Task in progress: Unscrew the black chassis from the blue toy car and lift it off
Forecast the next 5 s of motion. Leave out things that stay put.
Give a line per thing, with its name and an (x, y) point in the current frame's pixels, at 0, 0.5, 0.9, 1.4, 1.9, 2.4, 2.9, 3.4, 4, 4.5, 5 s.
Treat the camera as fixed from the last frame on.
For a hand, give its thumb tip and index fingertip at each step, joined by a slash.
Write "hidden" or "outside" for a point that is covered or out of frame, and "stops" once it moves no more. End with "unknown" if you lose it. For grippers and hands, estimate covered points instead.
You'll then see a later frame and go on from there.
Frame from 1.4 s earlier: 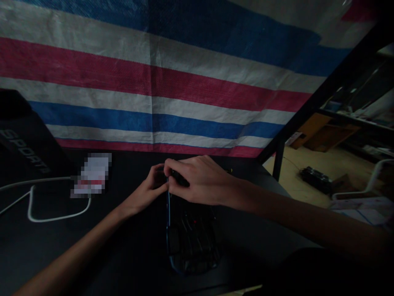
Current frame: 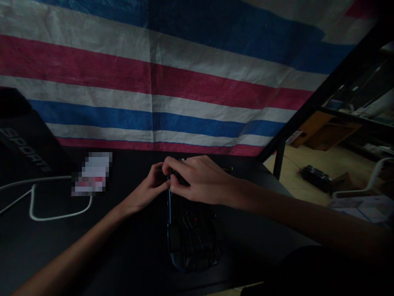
right hand: (172, 181)/(166, 175) (167, 178)/(167, 174) (166, 176)/(166, 174) (167, 174)/(170, 172) (167, 181)/(165, 175) (170, 181)/(165, 176) (171, 180)/(171, 173) (172, 171)/(175, 173) (170, 174)/(171, 172) (164, 182)/(166, 175) (170, 179)/(167, 177)

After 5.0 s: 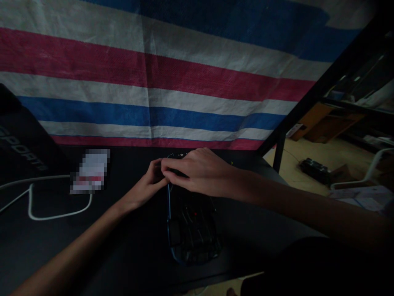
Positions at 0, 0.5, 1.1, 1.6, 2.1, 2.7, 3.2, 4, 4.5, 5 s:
black-handled screwdriver: (176, 173) (175, 174) (174, 172) (174, 171) (178, 173) (179, 153) hidden hidden hidden hidden
left hand: (170, 177)/(168, 163) (171, 178)/(168, 161) (169, 179)/(167, 162) (170, 178)/(168, 163) (171, 179)/(168, 163) (170, 176)/(168, 161) (159, 168)/(151, 177) (147, 174)/(149, 173) (150, 179)/(156, 175) (158, 176)/(158, 175)
right hand: (168, 174)/(165, 172) (169, 177)/(166, 174) (156, 177)/(165, 170) (166, 172)/(167, 168) (169, 175)/(167, 170) (167, 151)/(174, 151) (205, 165)/(211, 172) (201, 167)/(200, 169) (204, 167)/(200, 170) (205, 168)/(201, 172)

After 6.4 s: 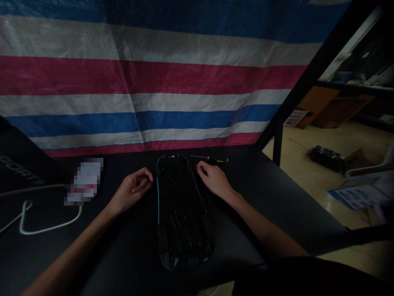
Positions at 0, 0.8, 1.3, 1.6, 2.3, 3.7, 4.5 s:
black-handled screwdriver: hidden (197, 174) (201, 169) (210, 160) (209, 152) (204, 168) (203, 164)
left hand: (153, 183)/(153, 182) (153, 175)/(154, 172) (192, 201)/(193, 189) (191, 201)/(195, 188) (190, 203)/(195, 187) (193, 206)/(199, 185) (194, 206)/(196, 185)
right hand: (198, 169)/(196, 172) (193, 178)/(193, 172) (195, 173)/(195, 169) (200, 160)/(202, 164) (201, 150)/(209, 157) (202, 175)/(192, 172) (199, 167)/(196, 167)

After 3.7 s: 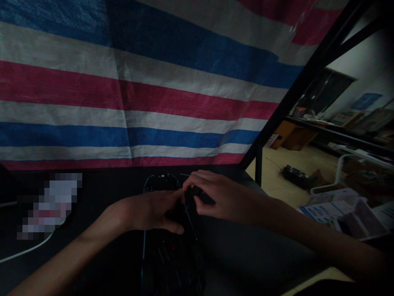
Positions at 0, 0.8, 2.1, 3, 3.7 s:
right hand: (196, 201)/(185, 198) (192, 192)/(189, 192) (195, 204)/(185, 197) (193, 199)/(189, 196) (197, 203)/(189, 194)

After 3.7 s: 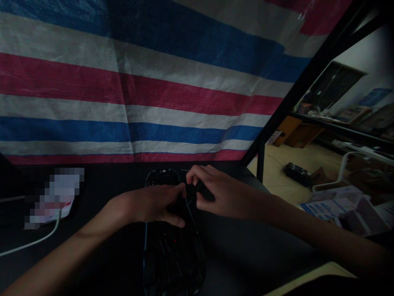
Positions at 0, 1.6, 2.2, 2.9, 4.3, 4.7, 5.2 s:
left hand: (186, 230)/(187, 205) (187, 230)/(190, 201) (187, 230)/(189, 204) (184, 233)/(192, 193) (187, 227)/(188, 195) (186, 226)/(188, 198) (187, 231)/(189, 203)
right hand: (198, 197)/(190, 188) (197, 194)/(193, 197) (199, 195)/(190, 184) (190, 189)/(181, 185) (192, 197)/(191, 189) (193, 192)/(193, 192) (195, 201)/(191, 191)

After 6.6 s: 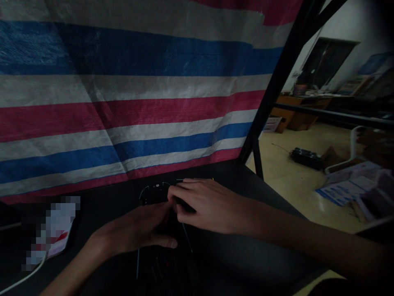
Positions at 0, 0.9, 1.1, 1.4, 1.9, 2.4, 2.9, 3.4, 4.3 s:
right hand: (177, 211)/(177, 208) (181, 217)/(176, 211) (178, 211)/(179, 211) (178, 211)/(179, 213) (182, 220)/(176, 213) (181, 210)/(179, 211) (180, 214)/(174, 207) stops

